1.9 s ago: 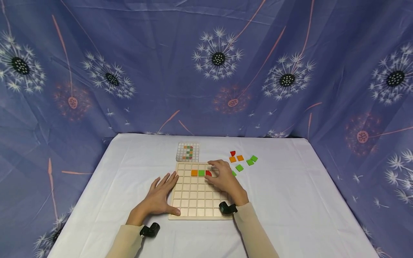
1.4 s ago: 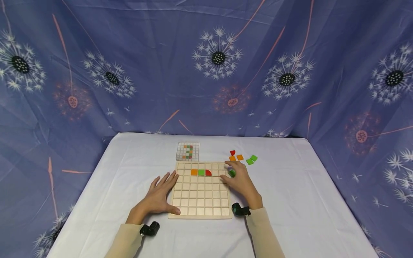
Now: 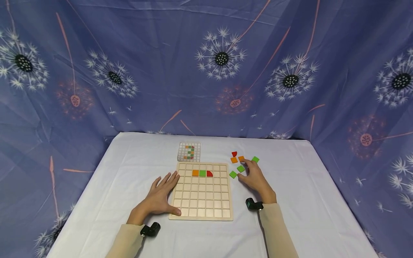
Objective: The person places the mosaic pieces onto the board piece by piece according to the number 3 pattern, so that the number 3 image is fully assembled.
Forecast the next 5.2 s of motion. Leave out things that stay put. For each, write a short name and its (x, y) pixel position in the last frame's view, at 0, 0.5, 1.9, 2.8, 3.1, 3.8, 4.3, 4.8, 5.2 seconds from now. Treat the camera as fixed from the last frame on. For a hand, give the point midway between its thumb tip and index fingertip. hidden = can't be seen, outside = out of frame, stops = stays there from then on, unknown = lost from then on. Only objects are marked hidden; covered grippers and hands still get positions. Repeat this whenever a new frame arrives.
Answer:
green square tile: (241, 168) (240, 170) (237, 173) (220, 175) (217, 175) (213, 177) (211, 179) stops
right hand: (241, 169) (240, 171) (238, 175) (221, 178) (217, 177) (213, 178) (211, 180) stops

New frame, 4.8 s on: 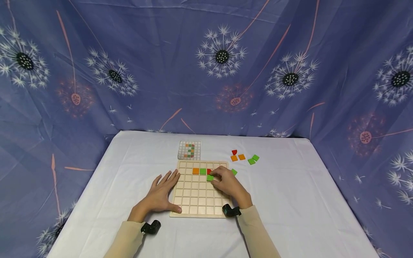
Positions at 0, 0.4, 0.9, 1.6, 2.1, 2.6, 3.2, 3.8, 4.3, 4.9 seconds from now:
right hand: (210, 180) (210, 181) (210, 181) (209, 181) (210, 180) (215, 174) (228, 161) (237, 157) (240, 154) (240, 158)

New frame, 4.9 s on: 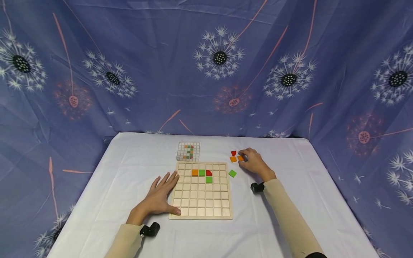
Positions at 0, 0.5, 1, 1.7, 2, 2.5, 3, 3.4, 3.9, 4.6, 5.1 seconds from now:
orange square tile: (241, 158) (241, 158) (240, 158) (236, 160) (232, 163) (222, 171) (218, 176) (215, 180) (212, 185) stops
right hand: (239, 159) (239, 160) (239, 160) (234, 162) (229, 164) (220, 173) (215, 179) (212, 183) (208, 188) stops

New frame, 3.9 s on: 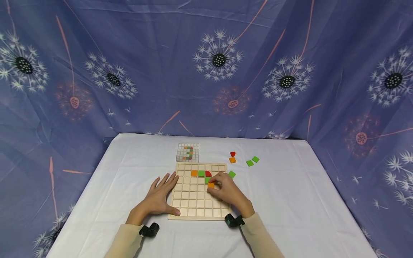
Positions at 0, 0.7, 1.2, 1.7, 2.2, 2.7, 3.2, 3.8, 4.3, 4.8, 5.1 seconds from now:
right hand: (207, 188) (205, 190) (205, 190) (205, 189) (212, 183) (226, 174) (232, 172) stops

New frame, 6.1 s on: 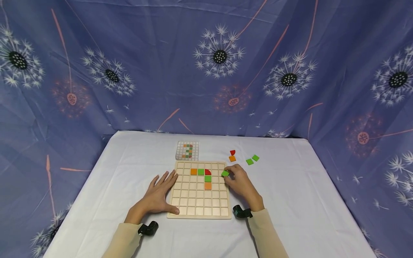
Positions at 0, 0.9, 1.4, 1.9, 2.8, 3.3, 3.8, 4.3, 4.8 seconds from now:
green square tile: (225, 174) (214, 176) (207, 178) (204, 182) (201, 186) stops
right hand: (225, 175) (213, 177) (207, 180) (203, 183) (200, 188) (200, 188) (199, 184) (203, 178) (211, 173)

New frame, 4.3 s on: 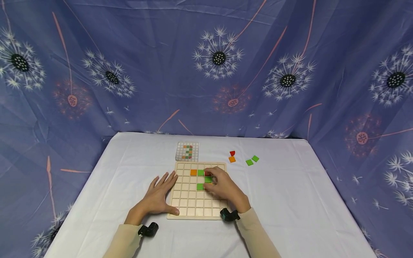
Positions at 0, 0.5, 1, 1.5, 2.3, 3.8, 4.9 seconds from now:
right hand: (203, 179) (210, 173) (220, 169) (233, 166) (254, 158) (258, 160) (256, 161)

